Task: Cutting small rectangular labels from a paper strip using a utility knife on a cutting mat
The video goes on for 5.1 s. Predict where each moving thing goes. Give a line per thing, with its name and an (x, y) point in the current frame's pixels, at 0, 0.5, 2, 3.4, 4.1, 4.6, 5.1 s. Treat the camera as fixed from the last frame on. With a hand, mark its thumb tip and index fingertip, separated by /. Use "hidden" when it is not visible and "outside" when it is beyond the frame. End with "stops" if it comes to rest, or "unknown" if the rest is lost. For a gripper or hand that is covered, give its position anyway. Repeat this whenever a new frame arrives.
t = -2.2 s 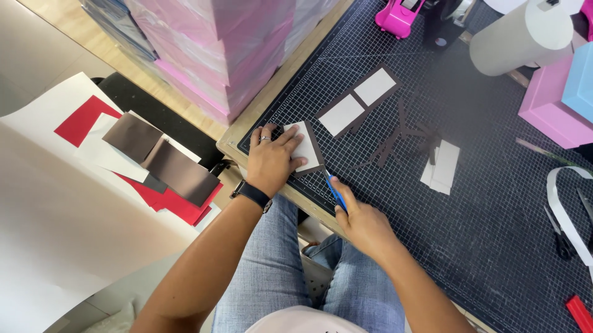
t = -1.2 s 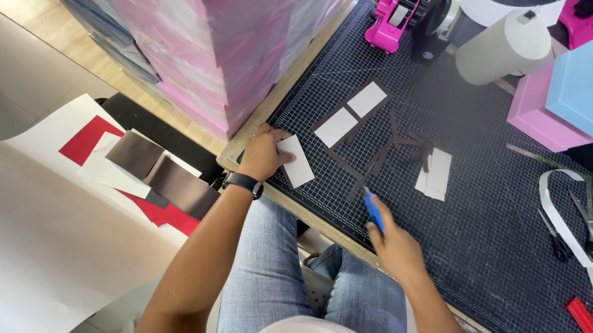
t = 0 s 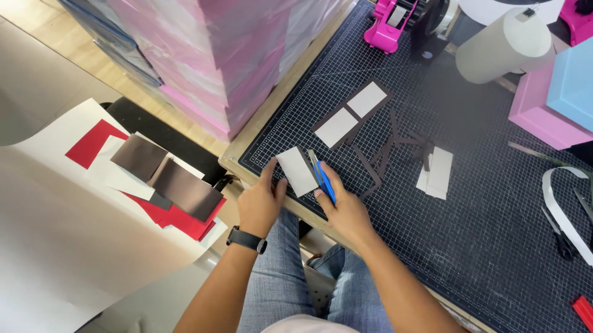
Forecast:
blue utility knife: (323, 180) (315, 168) (380, 204) (394, 180) (365, 184) (335, 182) (326, 177)
white rectangular label with brown backing: (297, 171) (298, 171) (324, 178) hidden hidden hidden hidden
white rectangular label with brown backing: (335, 128) (335, 128) (335, 128) (342, 128) (296, 151) (290, 163) (292, 166)
white rectangular label with brown backing: (366, 99) (366, 99) (366, 99) (370, 100) (341, 134) (330, 146) (330, 144)
left hand: (282, 183)/(275, 162) (302, 181)/(295, 159) (307, 161)/(309, 132) (337, 146)/(321, 119) (284, 168)/(278, 146) (299, 169)/(297, 150) (306, 173)/(308, 146)
right hand: (318, 194)/(322, 166) (316, 179)/(311, 153) (376, 212)/(382, 184) (387, 188)/(394, 164) (367, 195)/(368, 169) (335, 194)/(336, 166) (327, 189)/(323, 162)

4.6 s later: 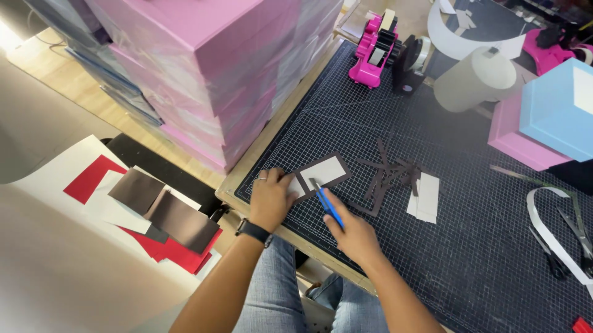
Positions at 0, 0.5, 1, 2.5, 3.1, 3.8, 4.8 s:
blue utility knife: (329, 206) (321, 201) (324, 202) (311, 199) (324, 222) (318, 209) (307, 193)
left hand: (295, 195)/(292, 176) (302, 198)/(303, 173) (302, 196)/(307, 172) (298, 202)/(296, 191) (297, 199)/(296, 187) (286, 192)/(286, 172) (294, 213)/(287, 183)
right hand: (330, 218)/(329, 191) (322, 214)/(317, 188) (329, 221)/(321, 194) (316, 215)/(309, 191) (328, 239)/(319, 215) (318, 225)/(315, 196) (309, 208)/(304, 183)

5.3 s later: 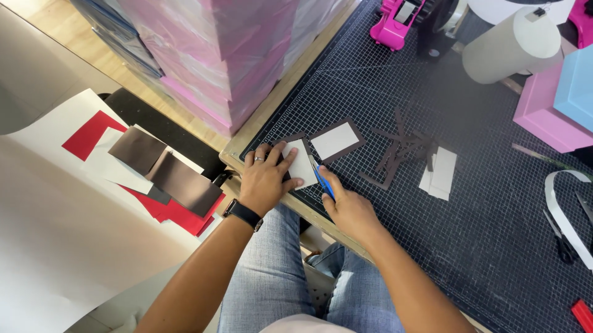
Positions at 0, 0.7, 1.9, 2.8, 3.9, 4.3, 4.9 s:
blue utility knife: (324, 182) (336, 212) (314, 166) (330, 199) (348, 197) (330, 178) (319, 159)
left hand: (301, 183)/(295, 152) (301, 182)/(293, 151) (298, 187)/(290, 154) (300, 185)/(290, 153) (304, 162)/(288, 127) (286, 177)/(293, 155) (299, 172)/(297, 150)
right hand: (327, 200)/(321, 173) (340, 230)/(332, 202) (315, 180)/(311, 152) (333, 219)/(325, 191) (345, 212)/(347, 182) (329, 197)/(331, 169) (318, 171)/(318, 143)

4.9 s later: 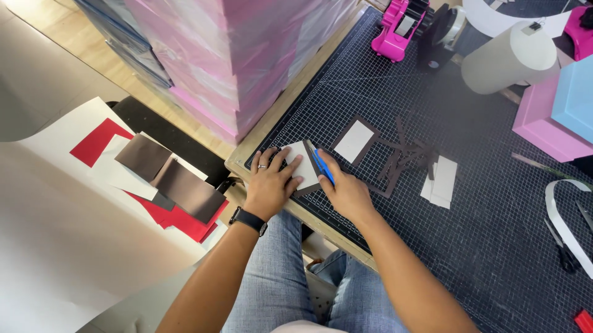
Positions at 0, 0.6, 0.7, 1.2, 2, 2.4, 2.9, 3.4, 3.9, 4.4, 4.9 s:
blue utility knife: (322, 166) (318, 166) (318, 163) (327, 183) (343, 210) (342, 196) (387, 229) (391, 231) (394, 227) stops
white rectangular label with brown backing: (299, 166) (299, 166) (299, 165) (299, 165) (300, 165) (301, 163) (341, 174) hidden hidden hidden hidden
white rectangular label with brown backing: (354, 142) (354, 142) (354, 142) (354, 142) (354, 142) (354, 142) (354, 142) (354, 142) (361, 133) (324, 130) (310, 170)
left hand: (302, 180)/(301, 158) (303, 182)/(299, 159) (303, 182)/(299, 157) (304, 181)/(298, 156) (304, 181)/(299, 156) (305, 183)/(299, 136) (335, 161)/(339, 154) outside (367, 154)/(350, 110) (313, 126)/(302, 103) (317, 149)/(325, 138)
right hand: (321, 179)/(321, 151) (320, 177)/(315, 152) (321, 175)/(315, 152) (332, 194)/(324, 175) (345, 227)/(338, 198) (344, 213)/(342, 182) (381, 240)/(390, 210) (386, 241)/(392, 211) (389, 236)/(396, 207) stops

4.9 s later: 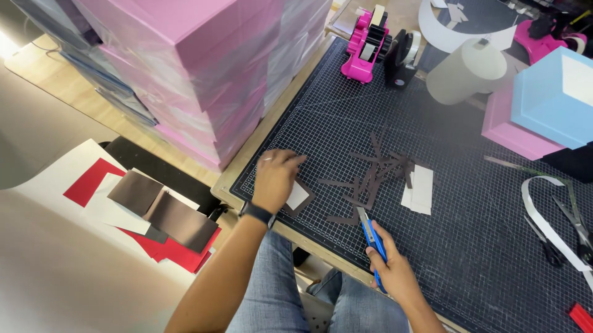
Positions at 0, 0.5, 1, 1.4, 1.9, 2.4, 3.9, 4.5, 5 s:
blue utility knife: (374, 240) (315, 201) (310, 196) (310, 197) (315, 210) (325, 238) (354, 230) (356, 222) (333, 228)
left hand: (296, 172)/(303, 160) (298, 206)/(295, 186) (298, 205)/(295, 186) (300, 212)/(296, 187) (301, 211)/(296, 185) (300, 209)/(295, 184) (286, 205)/(279, 184) (292, 202)/(280, 187) (294, 207)/(282, 190)
right hand: (369, 249)/(374, 221) (314, 212)/(313, 186) (310, 207)/(309, 182) (311, 210)/(309, 184) (317, 225)/(314, 200) (325, 253)/(324, 222) (350, 239)/(353, 213) (358, 227)/(358, 206) (328, 241)/(331, 210)

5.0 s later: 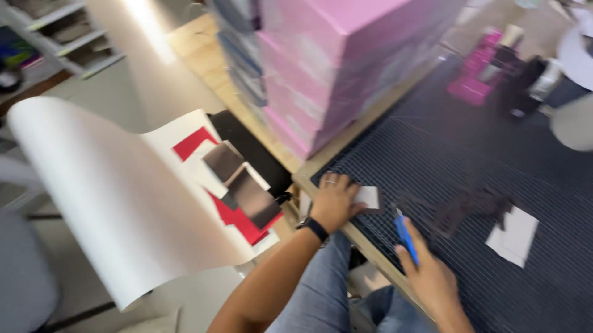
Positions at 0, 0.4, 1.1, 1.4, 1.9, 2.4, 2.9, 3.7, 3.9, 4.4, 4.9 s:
blue utility knife: (406, 238) (388, 208) (385, 206) (387, 213) (395, 238) (408, 228) (384, 202) (383, 203) (383, 202) (384, 216) (389, 243)
left hand: (367, 206)/(358, 187) (368, 204)/(361, 185) (369, 202)/(367, 189) (369, 203)/(367, 189) (369, 201)/(368, 186) (371, 188)/(358, 161) (364, 205)/(366, 188) (366, 203)/(366, 189) (367, 209)/(366, 189) stops
right hand: (398, 249)/(406, 219) (385, 219)/(391, 193) (385, 219)/(385, 193) (389, 227)/(387, 203) (397, 253)/(392, 226) (405, 242)/(407, 215) (382, 216)/(387, 190) (380, 214)/(382, 188) (381, 213)/(382, 188) (384, 230)/(383, 205) (388, 261)/(388, 232)

